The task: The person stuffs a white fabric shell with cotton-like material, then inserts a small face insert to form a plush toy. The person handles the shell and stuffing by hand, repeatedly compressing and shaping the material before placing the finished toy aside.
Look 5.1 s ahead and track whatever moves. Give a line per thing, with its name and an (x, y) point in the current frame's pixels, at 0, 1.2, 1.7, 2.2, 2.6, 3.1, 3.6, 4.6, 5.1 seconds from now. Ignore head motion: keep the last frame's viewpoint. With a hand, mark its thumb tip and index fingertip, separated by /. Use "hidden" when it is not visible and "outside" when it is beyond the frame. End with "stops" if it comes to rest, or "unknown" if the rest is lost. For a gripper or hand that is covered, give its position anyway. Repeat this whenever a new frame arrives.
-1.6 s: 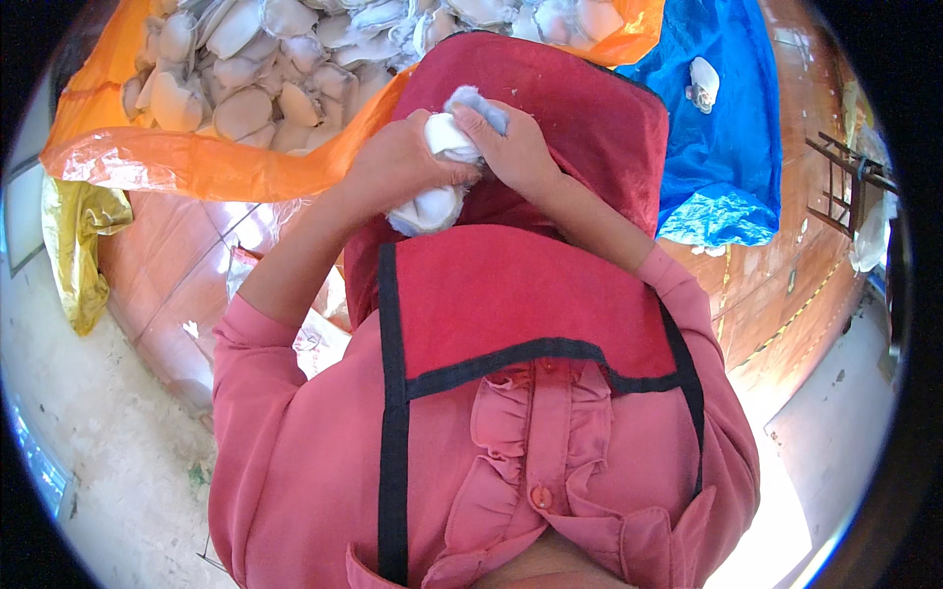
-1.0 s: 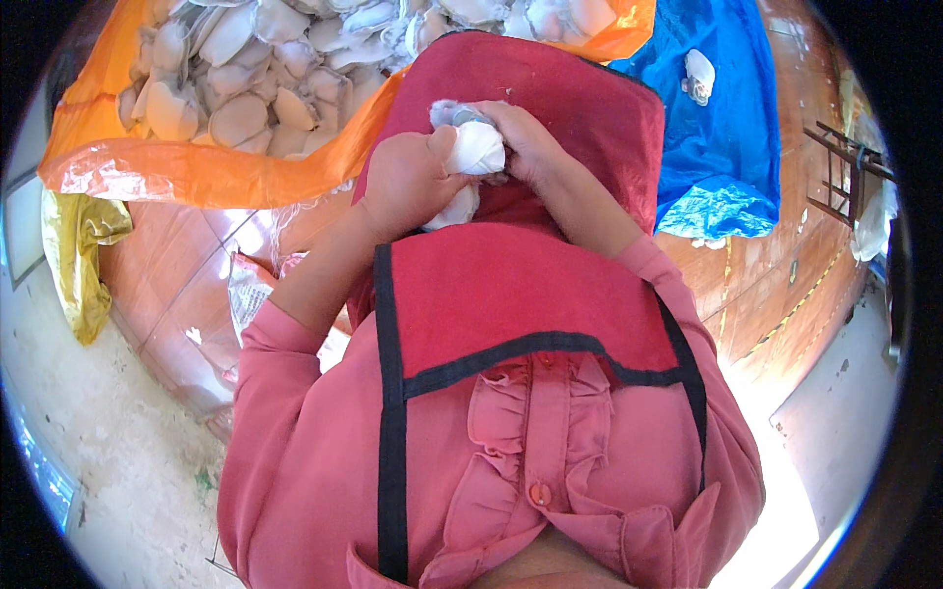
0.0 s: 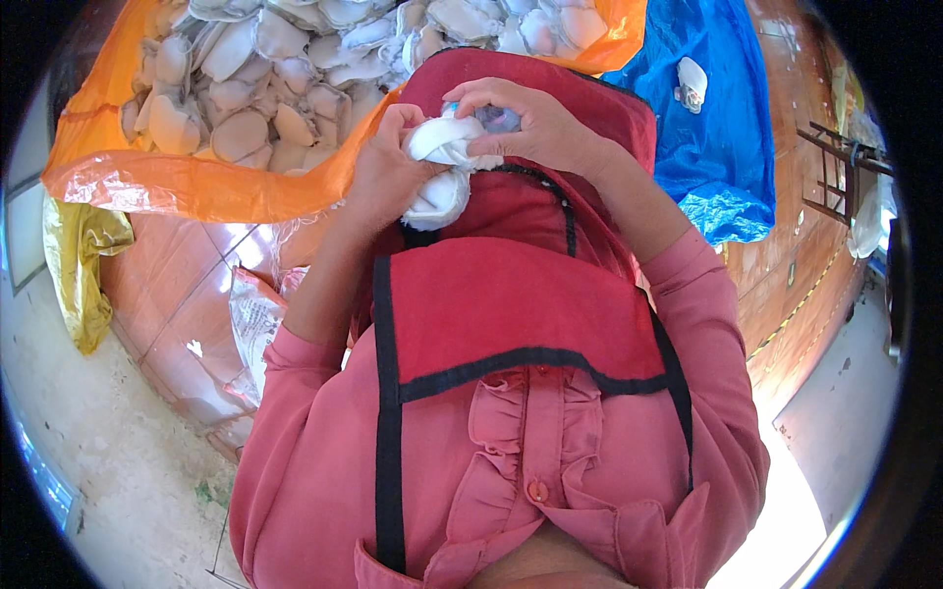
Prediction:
white and grey plush toy shell: (446, 159) (445, 167) (428, 169) (433, 164) (434, 176) (423, 197) (416, 181) (413, 192) (418, 196)
left hand: (449, 163)/(423, 122) (423, 142)/(414, 140) (423, 160)/(418, 132) (425, 159)/(404, 140) (427, 172)/(403, 172) (410, 200)/(388, 197) (404, 180)/(385, 180) (414, 180)/(408, 157) (415, 189)/(404, 167)
right hand: (476, 152)/(459, 115) (457, 152)/(448, 121) (454, 158)/(444, 129) (451, 159)/(433, 120) (454, 173)/(439, 133) (446, 198)/(437, 162) (448, 173)/(435, 147) (429, 155)/(423, 144) (423, 155)/(420, 152)

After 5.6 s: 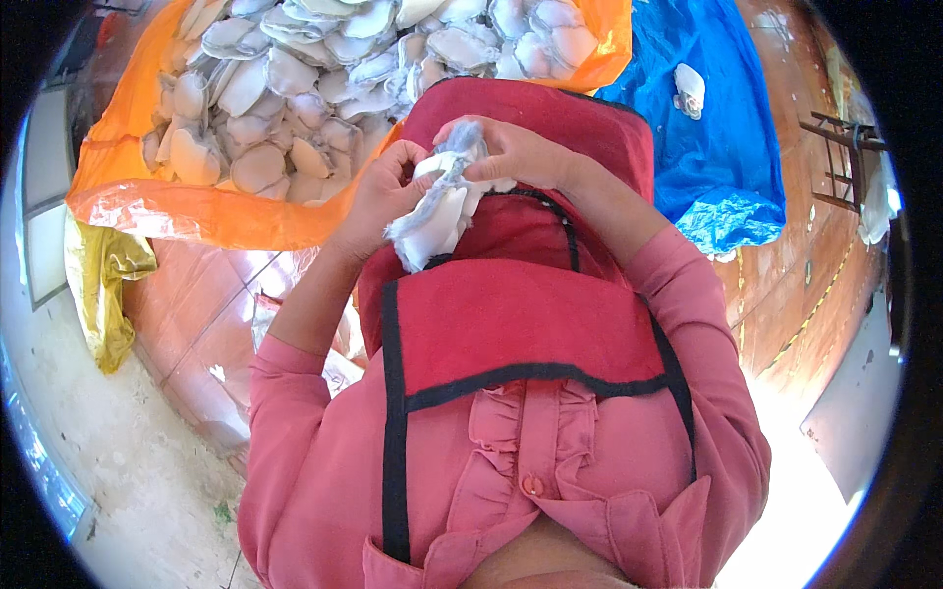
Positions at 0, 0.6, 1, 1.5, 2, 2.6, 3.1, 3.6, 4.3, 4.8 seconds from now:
white and grey plush toy shell: (442, 196) (455, 199) (452, 200) (461, 198) (466, 198) (428, 185) (436, 187) (447, 189) stops
left hand: (436, 178)/(427, 169) (451, 194)/(437, 180) (449, 193)/(431, 183) (454, 199)/(436, 181) (449, 196)/(434, 184) (415, 178)/(405, 167) (423, 183)/(406, 172) (433, 192)/(421, 186) (438, 178)/(427, 174) (452, 191)/(432, 173)
right hand: (463, 176)/(438, 143) (461, 186)/(461, 156) (454, 177)/(458, 157) (471, 179)/(462, 157) (466, 186)/(467, 154) (478, 158)/(470, 137) (450, 174)/(450, 165) (455, 174)/(462, 154) (445, 175)/(460, 162) (454, 175)/(459, 162)

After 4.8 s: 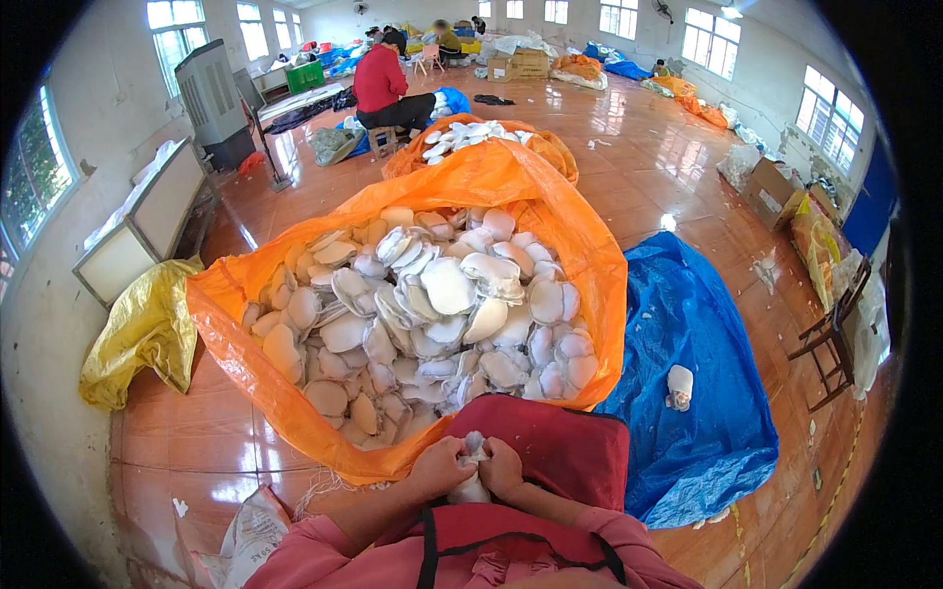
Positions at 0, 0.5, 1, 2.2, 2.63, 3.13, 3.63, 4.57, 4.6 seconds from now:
white and grey plush toy shell: (470, 468) (469, 470) (464, 473) (454, 481) (443, 476) (488, 439) stops
left hand: (474, 467)/(463, 452) (458, 473)/(448, 461) (453, 474)/(449, 463) (446, 476)/(438, 467) (430, 476)/(421, 471) (471, 436)/(466, 427) (474, 449)/(466, 442) stops
right hand: (476, 458)/(482, 451) (487, 475)/(475, 462) (473, 478)/(472, 467) (446, 476)/(456, 466) (452, 472)/(443, 464) (492, 441)/(494, 430) (490, 446)/(495, 437) stops

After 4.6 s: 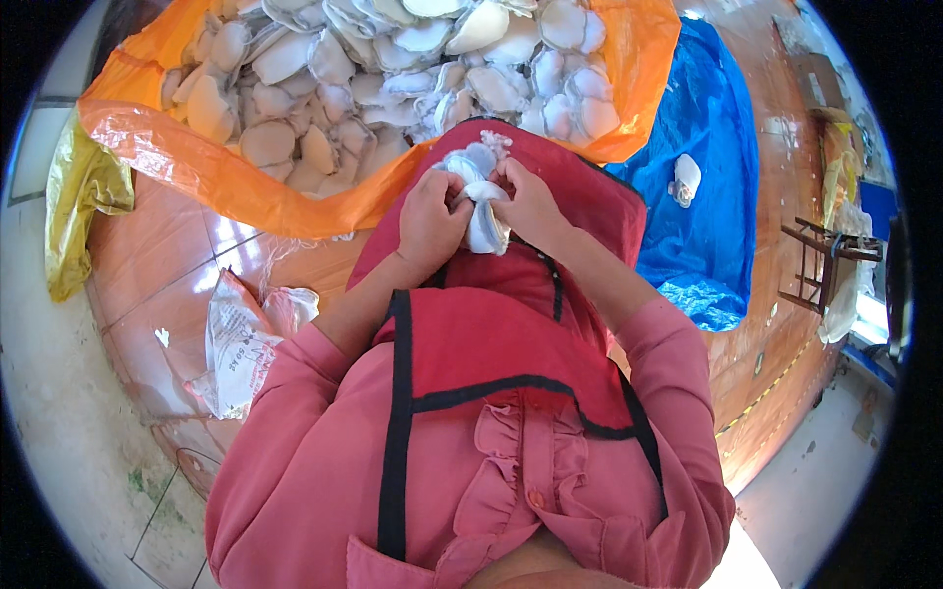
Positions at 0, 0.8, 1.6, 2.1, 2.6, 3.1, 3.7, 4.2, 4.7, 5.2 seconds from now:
white and grey plush toy shell: (479, 196) (468, 191) (461, 233) (463, 236) (465, 236) (457, 239) (437, 217) (470, 221) (476, 197) (482, 205)
left hand: (465, 198)/(454, 190) (456, 210)/(464, 197) (452, 210)/(494, 172) (431, 217)/(437, 204) (434, 216)/(448, 198) (431, 218)/(440, 197) (426, 211)/(430, 190) (452, 242)/(466, 202) (460, 194)/(463, 186) (465, 208)/(461, 197)
right hand: (482, 198)/(487, 187) (478, 191)/(482, 176) (476, 216)/(471, 204) (481, 218)/(476, 214) (498, 232)/(488, 222) (493, 243)/(483, 226) (465, 222)/(473, 210) (504, 205)/(482, 188) (520, 210)/(506, 188) (512, 214)/(501, 191)

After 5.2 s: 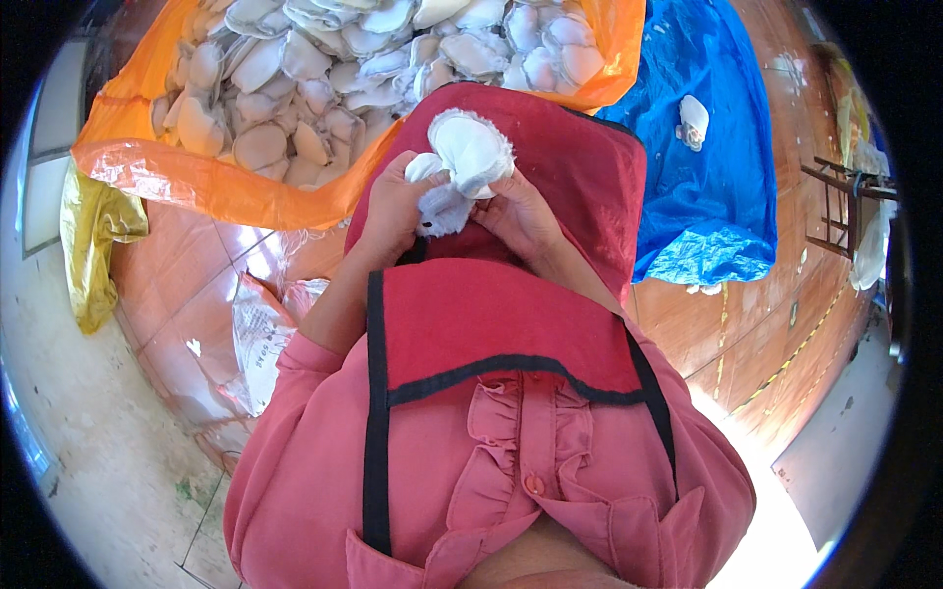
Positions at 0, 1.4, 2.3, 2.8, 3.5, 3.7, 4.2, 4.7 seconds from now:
white and grey plush toy shell: (461, 168) (459, 166) (487, 195) (463, 208) (445, 206) (443, 210) (438, 208) (436, 199)
left hand: (444, 173)/(439, 164) (451, 184)/(439, 164) (462, 223)/(486, 196) (437, 245)/(454, 220) (424, 215)/(435, 190) (425, 211)/(445, 178) (423, 202)/(440, 173) (422, 183)/(435, 160)
right hand: (492, 171)/(480, 150) (498, 178)/(498, 160) (483, 183)/(472, 173) (489, 198)/(473, 175) (460, 209)/(465, 180) (455, 220)/(457, 186) (456, 193)/(446, 185) (461, 210)/(470, 196)

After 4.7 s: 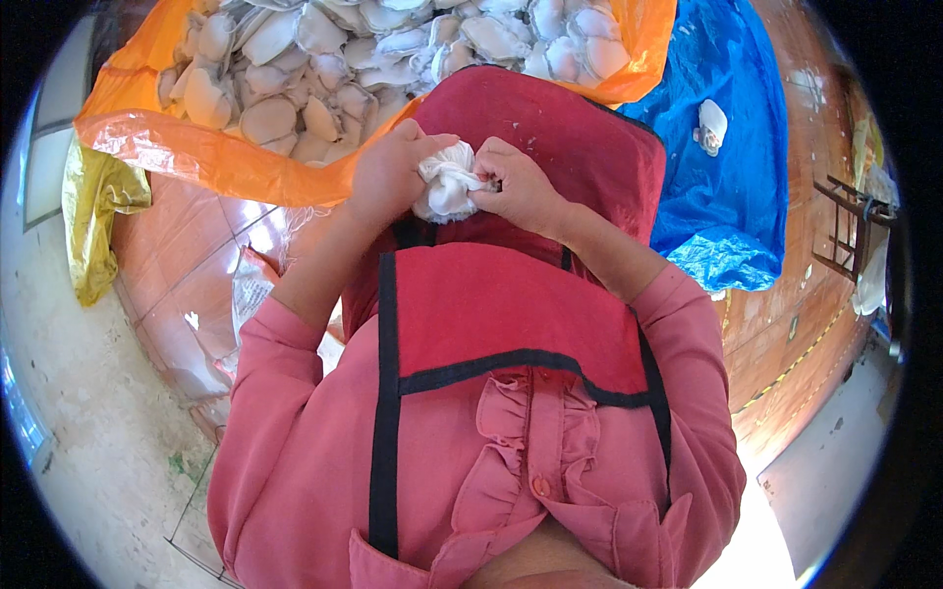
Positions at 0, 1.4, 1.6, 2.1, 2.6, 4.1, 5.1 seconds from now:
white and grey plush toy shell: (449, 183) (457, 149) (463, 150) (483, 170) (471, 160) (470, 160) (483, 145)
left hand: (436, 165)/(451, 143) (450, 155)/(460, 129) (455, 151)/(451, 130) (466, 166)/(462, 140) (444, 155)/(439, 128) (463, 167)/(445, 134) (437, 186)/(446, 153)
right hand: (475, 196)/(485, 182) (491, 157)/(482, 137) (493, 155)/(489, 143) (493, 169)/(490, 164) (482, 176)/(488, 160) (508, 152)/(523, 144) (527, 136)/(504, 122)

